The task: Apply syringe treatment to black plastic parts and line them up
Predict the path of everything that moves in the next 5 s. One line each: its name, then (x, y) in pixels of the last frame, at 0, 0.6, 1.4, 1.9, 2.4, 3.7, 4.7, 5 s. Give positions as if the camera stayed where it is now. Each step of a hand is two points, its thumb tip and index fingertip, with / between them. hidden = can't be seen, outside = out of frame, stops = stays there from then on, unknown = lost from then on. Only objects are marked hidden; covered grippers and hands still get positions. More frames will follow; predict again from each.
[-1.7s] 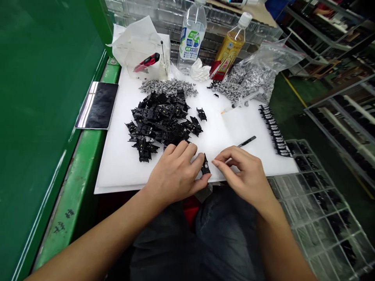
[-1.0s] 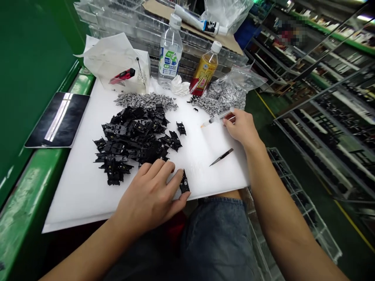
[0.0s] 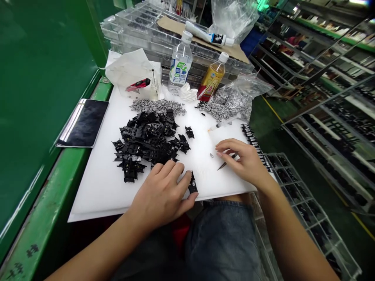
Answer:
black plastic part: (192, 183) (193, 183) (193, 185) (193, 185) (195, 179) (194, 181) (267, 173) (268, 172)
small gray plastic insert: (212, 155) (212, 158) (193, 179) (193, 179) (196, 181) (195, 181) hidden hidden
left hand: (194, 190)/(188, 177) (195, 191)/(189, 177) (196, 193)/(188, 179) (195, 191)/(188, 178) (192, 190)/(191, 183) (189, 190)/(194, 184) (187, 182)/(196, 174) (187, 182)/(196, 176)
right hand: (219, 154)/(215, 151) (215, 157)/(213, 158) (197, 183)/(194, 187) (198, 183)/(197, 189) (203, 182)/(196, 171) (204, 184)/(193, 178) (275, 180)/(273, 177) (276, 179)/(272, 175)

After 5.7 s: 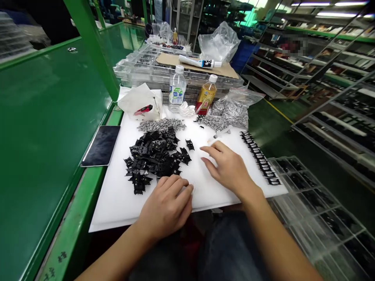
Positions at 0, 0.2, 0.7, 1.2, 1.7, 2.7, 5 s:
black plastic part: (190, 144) (192, 144) (191, 187) (197, 191) (195, 188) (193, 187) (198, 191)
black tweezers: (233, 166) (233, 166) (233, 166) (229, 162) (179, 122) (137, 107) hidden
syringe with orange tip: (219, 133) (219, 133) (219, 133) (219, 133) (219, 133) (219, 133) (226, 185)
left hand: (190, 196)/(195, 189) (189, 195)/(193, 191) (184, 192)/(185, 190) (196, 198)/(196, 186) (197, 207)/(191, 200) (196, 205)/(196, 198) (201, 203)/(194, 188)
right hand: (205, 158)/(199, 150) (199, 148)/(195, 146) (205, 181)/(206, 185) (238, 156)/(235, 148) (182, 130)/(177, 128) (256, 128)/(257, 113) (218, 178)/(232, 193)

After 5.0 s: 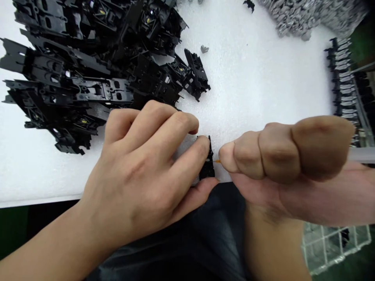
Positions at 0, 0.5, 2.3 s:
left hand: (211, 182)/(200, 152) (212, 182)/(201, 152) (219, 184)/(201, 149)

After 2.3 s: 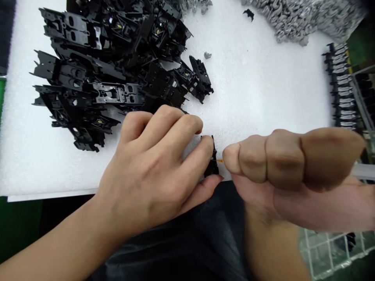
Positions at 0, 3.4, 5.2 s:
syringe with orange tip: hidden (300, 161) (352, 19)
left hand: (222, 179)/(205, 147) (224, 180)/(203, 153) (207, 176)/(200, 149)

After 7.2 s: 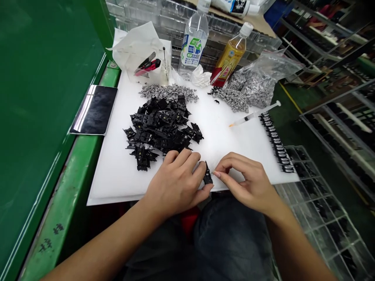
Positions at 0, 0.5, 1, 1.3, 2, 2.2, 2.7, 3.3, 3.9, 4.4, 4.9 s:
small gray plastic insert: hidden hidden hidden hidden hidden hidden (235, 167) (230, 173) (208, 171) stops
left hand: (211, 182)/(202, 168) (210, 183)/(201, 169) (211, 182)/(201, 168) (209, 181)/(202, 167) (207, 180)/(202, 167) (208, 180)/(203, 166) (209, 180)/(203, 166) (211, 181)/(204, 166) (211, 182)/(203, 167) (209, 182)/(207, 166) (205, 182)/(205, 180)
right hand: (218, 172)/(219, 176) (215, 173)/(211, 176) (214, 174)/(211, 178) (262, 134)/(261, 135) (239, 107)/(235, 112) (261, 112)/(255, 114) (239, 168)/(235, 165) (234, 172)/(235, 173) (212, 173)/(208, 178) (217, 167)/(218, 163) (215, 176)/(210, 164)

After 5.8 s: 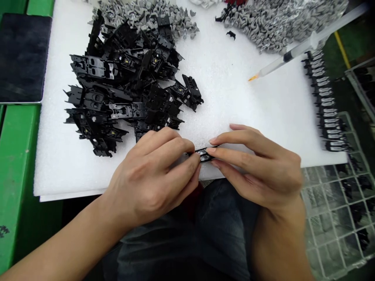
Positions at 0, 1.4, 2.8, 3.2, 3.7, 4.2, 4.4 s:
black plastic part: (204, 155) (210, 153) (308, 50) (309, 51) (343, 34) stops
black plastic part: (192, 91) (192, 91) (192, 91) (192, 91) (192, 91) (192, 91) (208, 90)
left hand: (194, 171)/(197, 166) (188, 164)/(202, 160) (196, 163)/(207, 166) (195, 164)/(205, 167) (193, 172)/(198, 176) (191, 173)/(190, 177) (191, 172)/(191, 178)
right hand: (218, 161)/(209, 154) (219, 157)/(224, 142) (296, 52)/(290, 54) (298, 50)/(293, 52) (195, 106)/(188, 81) (223, 96)/(217, 84) (214, 105)/(212, 97)

